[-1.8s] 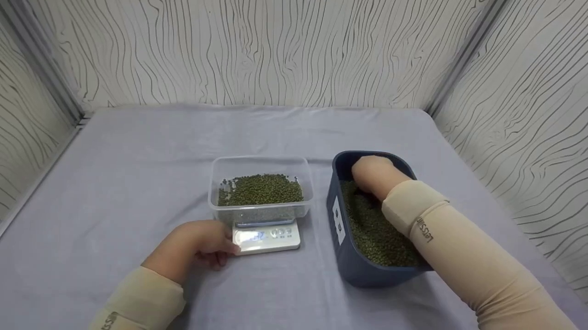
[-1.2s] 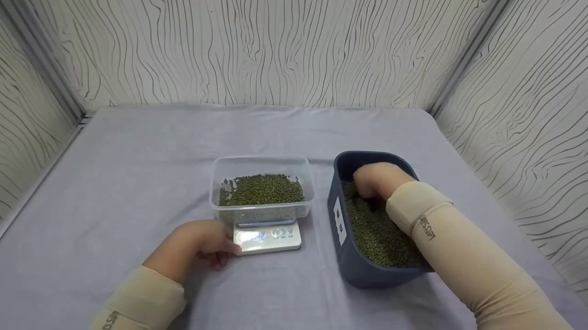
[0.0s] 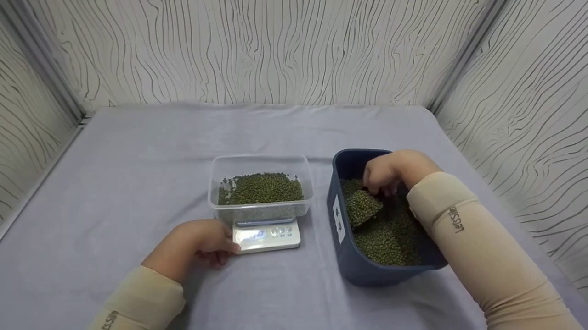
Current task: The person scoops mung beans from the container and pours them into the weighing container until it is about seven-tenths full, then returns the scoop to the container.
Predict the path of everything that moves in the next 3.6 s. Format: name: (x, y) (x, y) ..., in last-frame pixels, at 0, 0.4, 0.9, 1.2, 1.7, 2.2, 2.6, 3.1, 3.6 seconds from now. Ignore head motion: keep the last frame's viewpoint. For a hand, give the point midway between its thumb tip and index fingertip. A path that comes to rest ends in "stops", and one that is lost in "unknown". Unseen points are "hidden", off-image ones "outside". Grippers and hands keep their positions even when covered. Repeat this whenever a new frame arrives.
black plastic scoop: (365, 206) (367, 203) (369, 198) (372, 192) (379, 185) (383, 175) (384, 171) stops
right hand: (384, 196) (389, 192) (394, 187) (398, 182) (407, 174) (415, 171) stops

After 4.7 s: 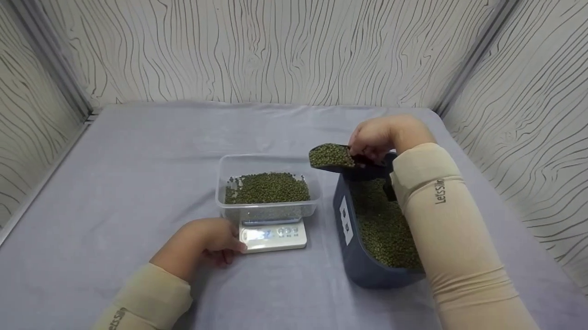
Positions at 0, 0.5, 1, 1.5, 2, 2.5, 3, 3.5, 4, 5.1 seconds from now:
black plastic scoop: (334, 158) (327, 161) (327, 162) (324, 160) (323, 160) (324, 160) (339, 156) (375, 159) (383, 179) (376, 194)
right hand: (364, 159) (356, 161) (353, 157) (346, 157) (345, 151) (351, 161) (369, 157) (403, 161) (408, 169) (382, 195)

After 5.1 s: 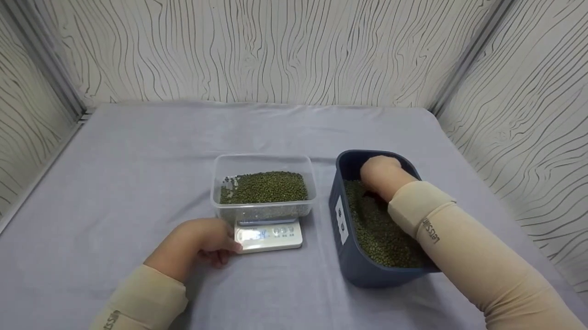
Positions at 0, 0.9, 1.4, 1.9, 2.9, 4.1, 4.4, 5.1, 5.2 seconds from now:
black plastic scoop: (371, 194) (367, 211) (367, 211) (371, 201) (378, 186) (388, 169) (388, 168) (364, 157) hidden
right hand: (377, 194) (379, 207) (385, 203) (392, 193) (404, 179) (416, 173) (415, 173) (393, 160) unknown

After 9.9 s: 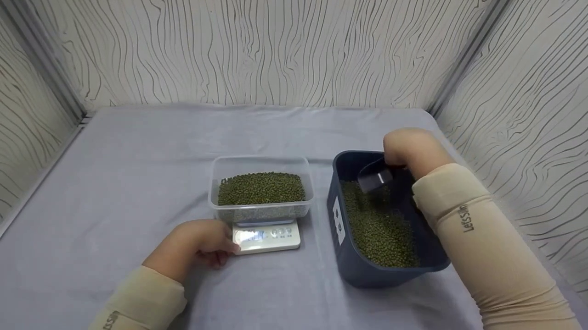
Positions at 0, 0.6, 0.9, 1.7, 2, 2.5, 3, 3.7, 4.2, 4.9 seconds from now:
black plastic scoop: (377, 176) (376, 192) (369, 195) (363, 205) (362, 209) (364, 213) (366, 210) (369, 202) (371, 197) (377, 187)
right hand: (402, 166) (387, 179) (377, 190) (374, 198) (374, 203) (380, 207) (386, 196) (392, 193) (397, 185) (404, 179)

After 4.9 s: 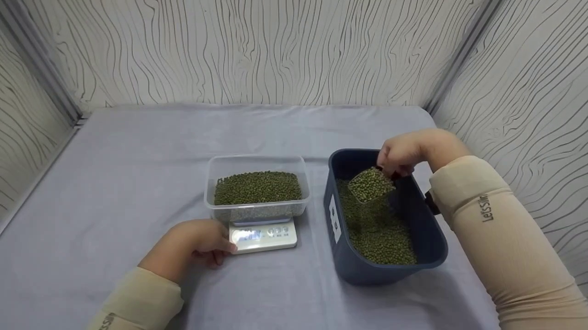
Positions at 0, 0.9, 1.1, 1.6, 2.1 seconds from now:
black plastic scoop: (372, 185) (381, 171) (381, 168) (382, 167) (365, 157)
right hand: (399, 177) (412, 171) (412, 169) (412, 170) (396, 160)

